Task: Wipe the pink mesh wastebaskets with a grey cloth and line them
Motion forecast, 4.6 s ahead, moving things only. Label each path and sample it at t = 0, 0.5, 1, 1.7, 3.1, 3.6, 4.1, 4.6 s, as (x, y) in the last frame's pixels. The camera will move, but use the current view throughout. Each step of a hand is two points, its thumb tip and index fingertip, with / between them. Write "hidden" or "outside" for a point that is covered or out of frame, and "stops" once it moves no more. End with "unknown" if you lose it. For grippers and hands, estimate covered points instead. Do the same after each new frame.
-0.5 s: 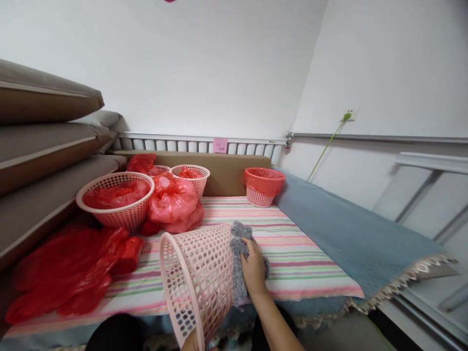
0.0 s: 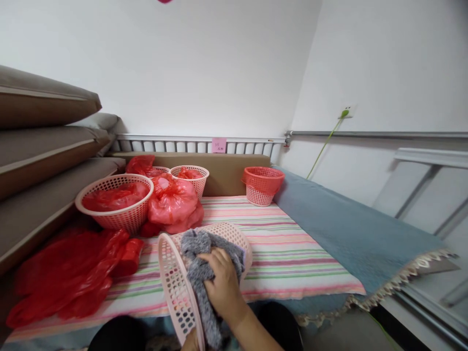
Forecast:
pink mesh wastebasket: hidden (200, 278) (197, 275) (201, 277) (201, 274) (205, 268) (203, 272) (204, 278)
grey cloth: (208, 272) (243, 252) (228, 262) (241, 246) (242, 247) (202, 265) (242, 252) (244, 259)
right hand: (214, 279)/(200, 256) (246, 245)/(244, 233) (226, 262)/(218, 246) (241, 237)/(238, 226) (243, 239)/(240, 227) (200, 271)/(187, 251) (245, 241)/(241, 229) (243, 251)/(238, 236)

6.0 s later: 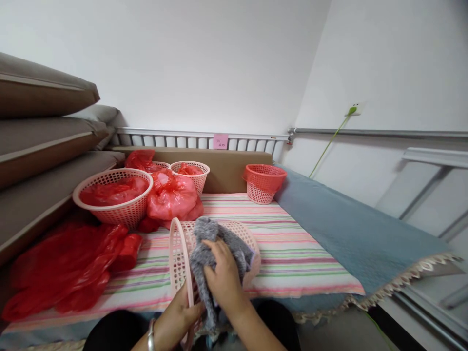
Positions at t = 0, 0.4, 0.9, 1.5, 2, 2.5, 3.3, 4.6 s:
grey cloth: (215, 256) (226, 253) (248, 249) (219, 257) (229, 254) (238, 251) (244, 250) (208, 266)
left hand: (208, 300)/(210, 277) (215, 304)/(217, 283) (214, 294)/(207, 258) (205, 286)/(200, 254) (209, 294)/(204, 263) (208, 296)/(206, 264) (213, 309)/(211, 273) (207, 299)/(204, 266)
right hand: (214, 267)/(203, 242) (229, 254)/(220, 232) (252, 243)/(249, 228) (219, 260)/(208, 238) (233, 253)/(223, 232) (235, 249)/(229, 231) (248, 243)/(243, 227) (202, 271)/(187, 247)

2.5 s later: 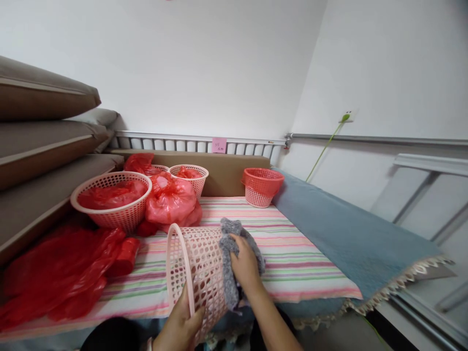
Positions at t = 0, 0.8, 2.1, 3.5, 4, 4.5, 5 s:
pink mesh wastebasket: (203, 272) (203, 274) (211, 275) (203, 280) (209, 280) (207, 283) (210, 281)
grey cloth: (237, 255) (242, 254) (208, 270) (234, 253) (246, 257) (226, 266) (210, 270)
left hand: (208, 300)/(205, 268) (212, 314)/(211, 277) (206, 304)/(203, 270) (217, 324)/(221, 293) (211, 290)/(204, 256) (212, 298)/(207, 264) (213, 311)/(209, 276)
right hand: (234, 253)/(228, 235) (247, 247)/(242, 231) (202, 275)/(187, 251) (236, 247)/(228, 230) (249, 249)/(244, 233) (219, 257)/(211, 239) (217, 275)/(201, 250)

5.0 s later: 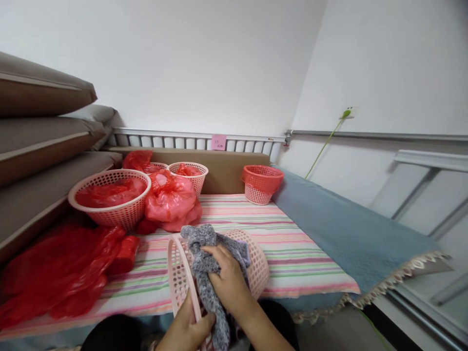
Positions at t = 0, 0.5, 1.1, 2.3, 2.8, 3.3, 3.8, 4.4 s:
pink mesh wastebasket: (212, 278) (208, 264) (201, 258) hidden (196, 261) stops
grey cloth: (212, 267) (254, 256) (210, 254) (208, 262) (238, 245) (227, 252) (206, 256) (204, 262)
left hand: (215, 308)/(211, 272) (227, 308)/(228, 274) (210, 310)/(219, 293) unknown
right hand: (219, 272)/(202, 247) (258, 245)/(255, 230) (211, 278)/(195, 248) (201, 265)/(195, 245) (238, 226)/(239, 217) (219, 247)/(223, 232) (202, 268)/(196, 239) (209, 274)/(203, 253)

